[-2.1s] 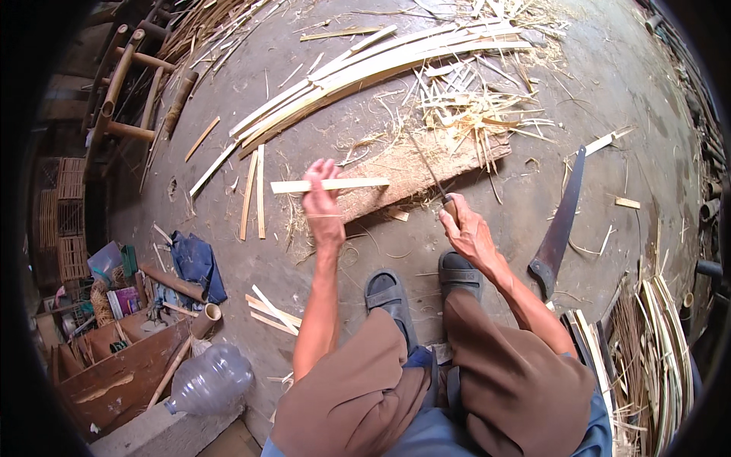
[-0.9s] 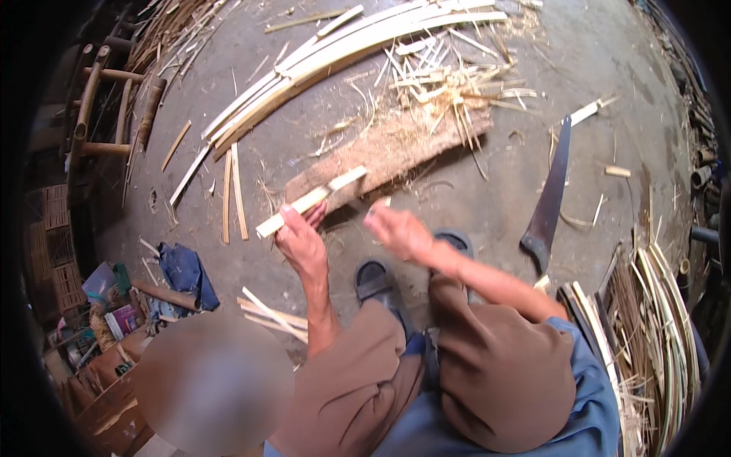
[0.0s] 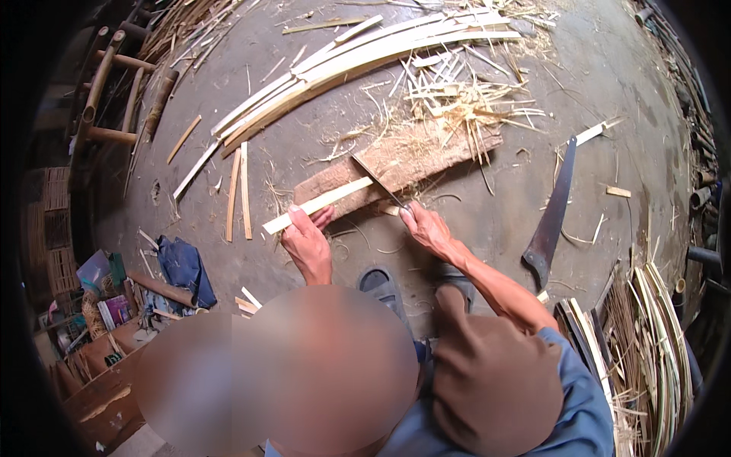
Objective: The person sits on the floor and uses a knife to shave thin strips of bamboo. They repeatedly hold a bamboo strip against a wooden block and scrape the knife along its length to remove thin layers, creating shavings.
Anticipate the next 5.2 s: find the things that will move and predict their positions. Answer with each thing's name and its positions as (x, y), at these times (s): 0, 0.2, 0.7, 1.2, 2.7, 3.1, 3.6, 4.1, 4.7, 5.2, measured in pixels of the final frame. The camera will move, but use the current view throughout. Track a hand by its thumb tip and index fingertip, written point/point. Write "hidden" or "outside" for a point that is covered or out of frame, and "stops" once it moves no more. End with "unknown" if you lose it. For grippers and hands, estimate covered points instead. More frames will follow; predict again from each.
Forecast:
knife with wooden handle: (385, 189) (376, 196) (391, 195) (358, 199) (371, 240) (400, 218) (409, 201) (423, 204) (408, 197) (414, 199)
short pale bamboo strip: (319, 205) (317, 207) (298, 291) (314, 274) (347, 230) (343, 230) (340, 228) (369, 227) (264, 311) hidden
left hand: (293, 205)/(317, 207) (289, 210)/(298, 202) (319, 264)/(305, 259) (351, 255)/(341, 250) (329, 256)/(331, 270) (328, 256)/(330, 271) (319, 268)/(323, 282) (353, 273)/(362, 281) (292, 304)/(280, 301) (260, 221)/(254, 220)
right hand: (402, 214)/(408, 215) (399, 217)/(406, 219) (413, 219)/(420, 217) (366, 214)/(370, 227) (399, 252)/(410, 243) (415, 238)/(425, 232) (429, 214)/(438, 210) (376, 193)/(382, 211) (440, 215)/(440, 193) (450, 219)/(446, 198)

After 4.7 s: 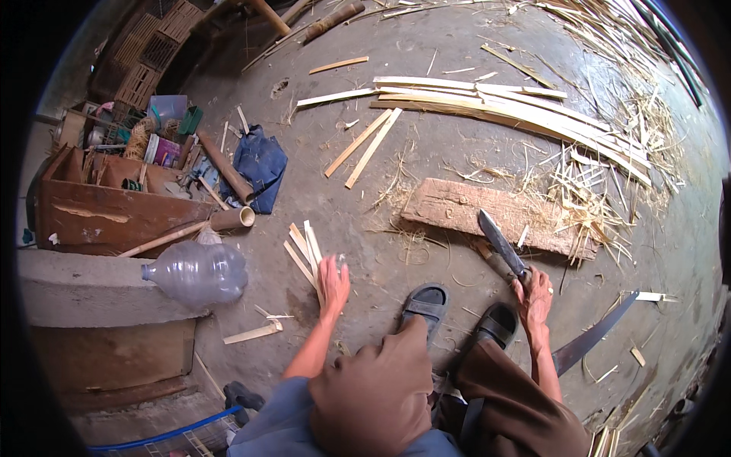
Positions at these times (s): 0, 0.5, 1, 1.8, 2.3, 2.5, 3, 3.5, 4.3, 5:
knife with wooden handle: (506, 251) (506, 256) (499, 255) (471, 234) (475, 234) (439, 207) (487, 230) (465, 229) (528, 229) (550, 230)
short flat bamboo strip: (373, 147) (378, 147) (410, 178) (489, 214) (507, 215) (514, 217) (467, 199) (464, 241) (482, 269) (479, 176)
left hand: (343, 265)/(334, 254) (366, 177)/(360, 173) (400, 153)/(407, 151) (419, 171)/(426, 187) (426, 180)/(434, 196) (421, 183)/(428, 200) (458, 183)/(440, 160) (456, 236)/(460, 221) (464, 266)/(472, 253) (483, 165)/(490, 148)
right hand: (519, 283)/(531, 266) (521, 291)/(529, 273) (504, 288)/(509, 289) (472, 270)/(478, 262) (474, 260)/(474, 265) (453, 248)/(455, 250) (488, 257)/(487, 258) (488, 264)/(493, 253) (537, 242)/(536, 239) (535, 265)/(548, 236)

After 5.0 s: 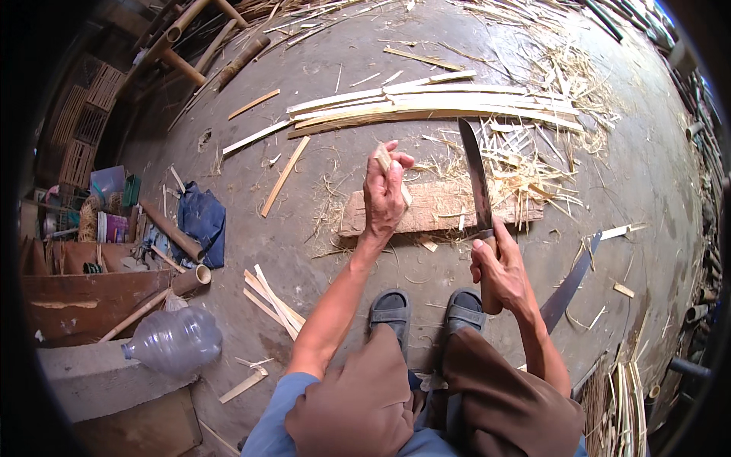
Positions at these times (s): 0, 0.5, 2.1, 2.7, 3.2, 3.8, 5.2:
knife with wooden handle: (482, 206) (484, 197) (469, 216) (474, 214) (447, 228) (454, 215) (426, 225)
short flat bamboo strip: (392, 177) (410, 181) (448, 210) (445, 211) (450, 223) (451, 193) (443, 230)
left hand: (397, 164)/(401, 147) (422, 177)/(429, 168) (446, 201)/(463, 206) (518, 142)/(507, 130) (484, 158)/(476, 150) (455, 177)/(449, 162) (512, 263)/(498, 257)
right hand: (476, 243)/(483, 211) (481, 241)/(488, 202) (484, 257)/(474, 230) (481, 252)/(476, 225) (459, 265)/(458, 236) (446, 235)/(446, 229) (447, 275)/(442, 276)

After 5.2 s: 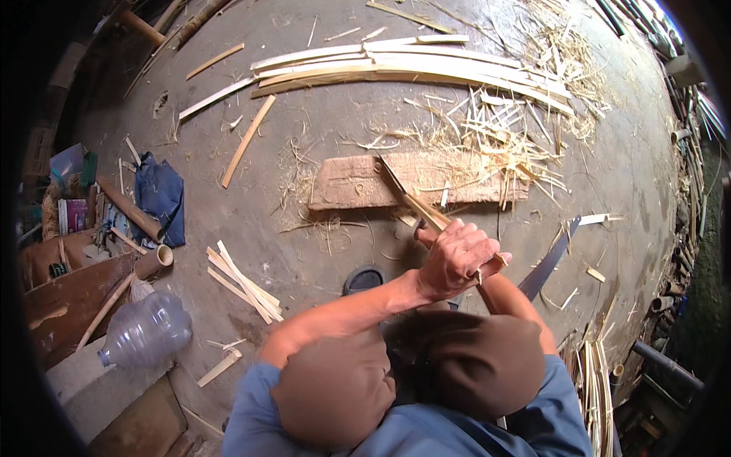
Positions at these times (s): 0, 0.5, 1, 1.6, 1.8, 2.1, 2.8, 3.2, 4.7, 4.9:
knife with wooden handle: (405, 197) (434, 203) (364, 217) (353, 216) (379, 213) (363, 220) (404, 212) (408, 212) (434, 197) (427, 205)
short flat bamboo strip: (445, 226) (323, 170) (326, 190) (325, 193) (330, 185) (329, 190) (275, 237) (257, 270) stops
thin pale bamboo slat: hidden (398, 145) (391, 130) (391, 130) (391, 130) (391, 130) (391, 130) (391, 130) (388, 192) (386, 198)
left hand: (506, 256)/(494, 251) (255, 141)/(284, 124) (271, 183)/(299, 186) (279, 186)/(309, 196) (280, 185)/(307, 195) (287, 185)/(313, 194) (334, 231)/(323, 235) (325, 203)/(320, 193) (337, 205)/(338, 196) (337, 202)/(337, 184)
right hand: (427, 252)/(421, 252) (434, 218)/(430, 223) (385, 255)/(388, 243) (386, 242)/(392, 243) (386, 247)/(392, 247) (399, 245)/(404, 246) (416, 240)/(414, 249) (416, 242)/(415, 253) (446, 228)/(449, 229) (434, 240)/(439, 242)

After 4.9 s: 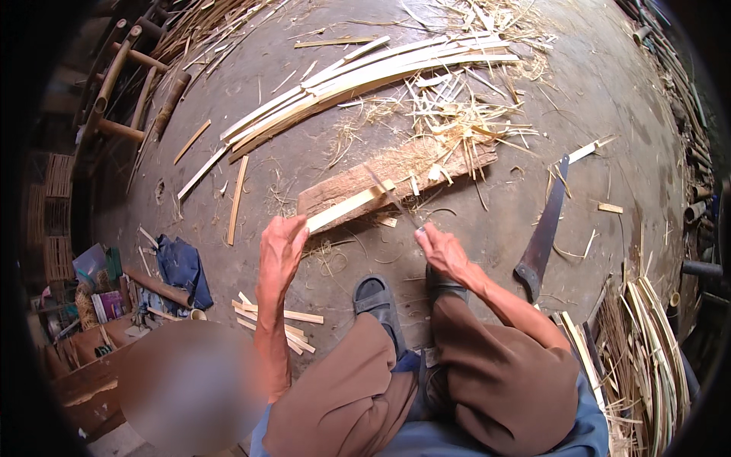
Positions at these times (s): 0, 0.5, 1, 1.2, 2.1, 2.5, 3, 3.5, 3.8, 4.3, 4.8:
knife with wooden handle: (400, 206) (370, 223) (388, 216) (415, 205) (386, 229) (461, 198) (495, 189) (502, 196) (501, 197) (462, 178) (414, 208)
short tan bamboo strip: (236, 200) (236, 200) (236, 200) (236, 200) (236, 200) (236, 200) (236, 200) (242, 192) (237, 191) (277, 181) (308, 189)
thin pale bamboo slat: (339, 210) (351, 205) (358, 193) (359, 188) (362, 209) (274, 302) (270, 317) hidden hidden hidden hidden
left hand: (305, 229)/(301, 214) (315, 212)/(296, 197) (348, 190)/(356, 185) (347, 189)/(355, 183) (356, 236)/(355, 248) (287, 315)/(286, 312) (290, 279)/(270, 274) (250, 227)/(238, 221) (267, 222)/(265, 222) (276, 174)/(270, 165) (258, 177)/(267, 166)
right hand: (416, 235)/(425, 235) (400, 243)/(410, 242) (423, 234)/(428, 236) (423, 232)/(428, 236) (420, 232)/(428, 225) (466, 213)/(474, 218) (501, 218)/(508, 215) (504, 231)/(510, 226) (502, 229)/(507, 226) (456, 213)/(463, 189) (424, 248)/(426, 216)

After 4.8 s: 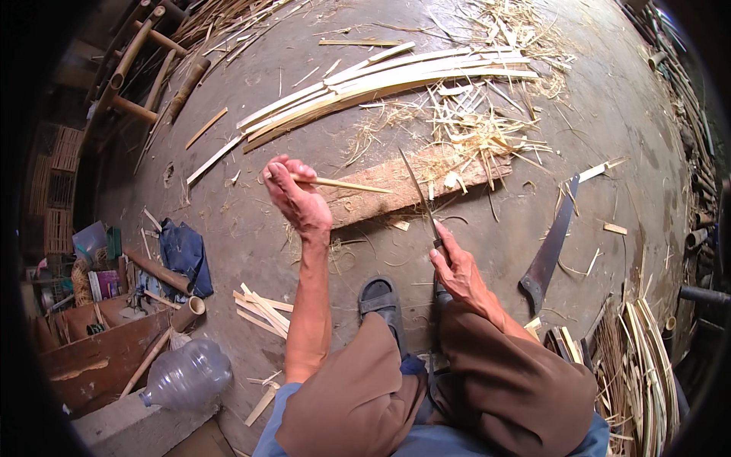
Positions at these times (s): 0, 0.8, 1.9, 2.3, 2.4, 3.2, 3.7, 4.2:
knife with wooden handle: (428, 213) (353, 226) (403, 219) (411, 198) (413, 199) (396, 202) (411, 192) (455, 170)
short tan bamboo strip: (331, 183) (356, 199) (354, 190) (334, 190) (354, 209) (377, 244) (370, 245) (357, 214)
left hand: (279, 167)/(288, 156) (277, 204)/(290, 196) (267, 188)/(282, 188) (347, 193)/(342, 183) (356, 205)/(357, 197) (391, 257)/(395, 240) (380, 251)/(385, 234) (359, 223)/(362, 220)
right hand: (436, 253)/(440, 222) (371, 253)/(381, 248) (417, 247)/(426, 250) (436, 233)/(437, 218) (443, 228)/(442, 215) (454, 199)/(448, 195) (447, 206)/(445, 202) (461, 201)/(466, 197)

